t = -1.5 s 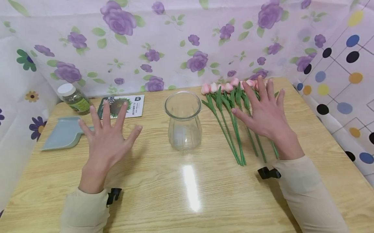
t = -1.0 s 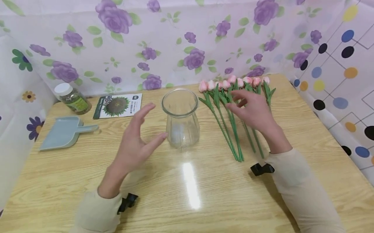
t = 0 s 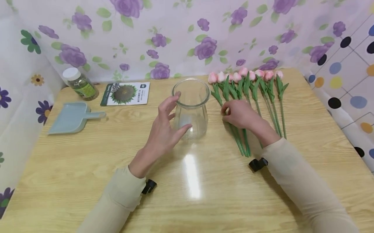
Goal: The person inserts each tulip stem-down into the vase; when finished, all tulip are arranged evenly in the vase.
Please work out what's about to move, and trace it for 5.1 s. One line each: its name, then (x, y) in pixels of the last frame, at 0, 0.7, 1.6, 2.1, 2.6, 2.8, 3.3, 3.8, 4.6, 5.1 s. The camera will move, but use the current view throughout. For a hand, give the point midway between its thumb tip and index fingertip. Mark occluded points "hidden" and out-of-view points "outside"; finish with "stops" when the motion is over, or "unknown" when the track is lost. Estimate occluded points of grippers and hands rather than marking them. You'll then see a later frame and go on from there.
pink tulip with green stem: (225, 114) (221, 117) (222, 104) (227, 95) (229, 91) (231, 87) (236, 78) (237, 62) (229, 48) (210, 47)
right hand: (219, 116) (215, 119) (216, 108) (219, 102) (222, 97) (223, 93) (228, 81) (227, 65) (212, 65) (197, 74)

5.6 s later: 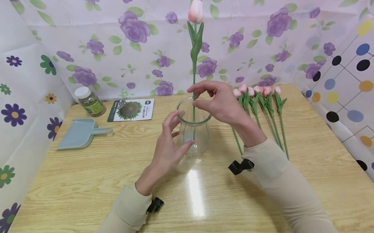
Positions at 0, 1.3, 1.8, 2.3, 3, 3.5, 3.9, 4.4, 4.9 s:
pink tulip with green stem: (195, 71) (184, 82) (182, 95) stops
right hand: (189, 98) (184, 108) (186, 106) (216, 88) (231, 103) (230, 113) (228, 118) (225, 122) (223, 126)

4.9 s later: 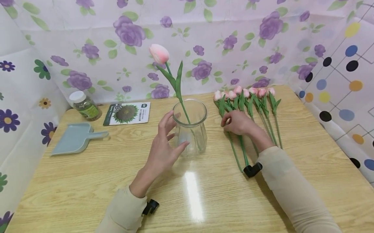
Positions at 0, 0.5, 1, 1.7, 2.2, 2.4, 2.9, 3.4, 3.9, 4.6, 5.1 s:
pale pink tulip with green stem: (227, 130) (220, 130) (217, 124) (221, 114) (221, 111) (221, 110) (221, 106) (220, 101) (219, 95) (220, 89) (223, 80)
right hand: (219, 127) (214, 127) (212, 121) (215, 112) (216, 108) (215, 107) (216, 102) (215, 96) (215, 89) (216, 84) (217, 80)

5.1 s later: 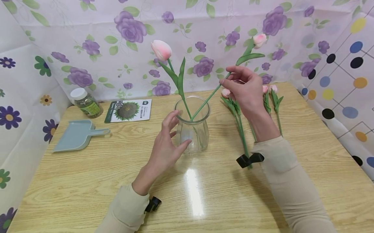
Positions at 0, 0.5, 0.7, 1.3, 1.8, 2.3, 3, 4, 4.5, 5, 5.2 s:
pale pink tulip with green stem: (226, 77) (223, 66) (219, 67) (202, 72) (194, 83) (191, 88) (194, 92) stops
right hand: (220, 77) (213, 75) (208, 79) (196, 91) (191, 101) (189, 106) (195, 100) (229, 104) (234, 114) (233, 116) (233, 117)

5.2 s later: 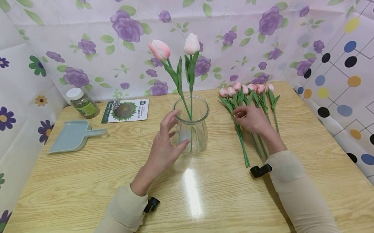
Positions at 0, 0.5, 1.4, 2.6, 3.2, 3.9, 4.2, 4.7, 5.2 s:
pink tulip with green stem: (237, 127) (237, 127) (231, 127) (225, 116) (225, 110) (229, 101) (229, 98) (229, 91) (230, 83)
right hand: (231, 116) (227, 120) (222, 126) (219, 115) (221, 109) (223, 100) (223, 95) (225, 88) (225, 79)

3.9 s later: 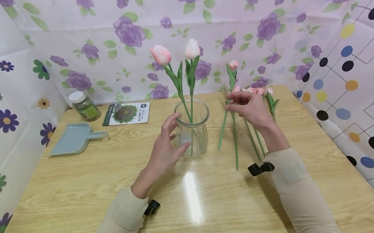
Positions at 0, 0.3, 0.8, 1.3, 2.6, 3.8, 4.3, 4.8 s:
pink tulip with green stem: (228, 104) (229, 101) (229, 94) (229, 86) (231, 69) (216, 77) (209, 81) (204, 84)
right hand: (222, 103) (223, 98) (224, 91) (225, 82) (219, 77) (205, 93) (199, 99) (196, 101)

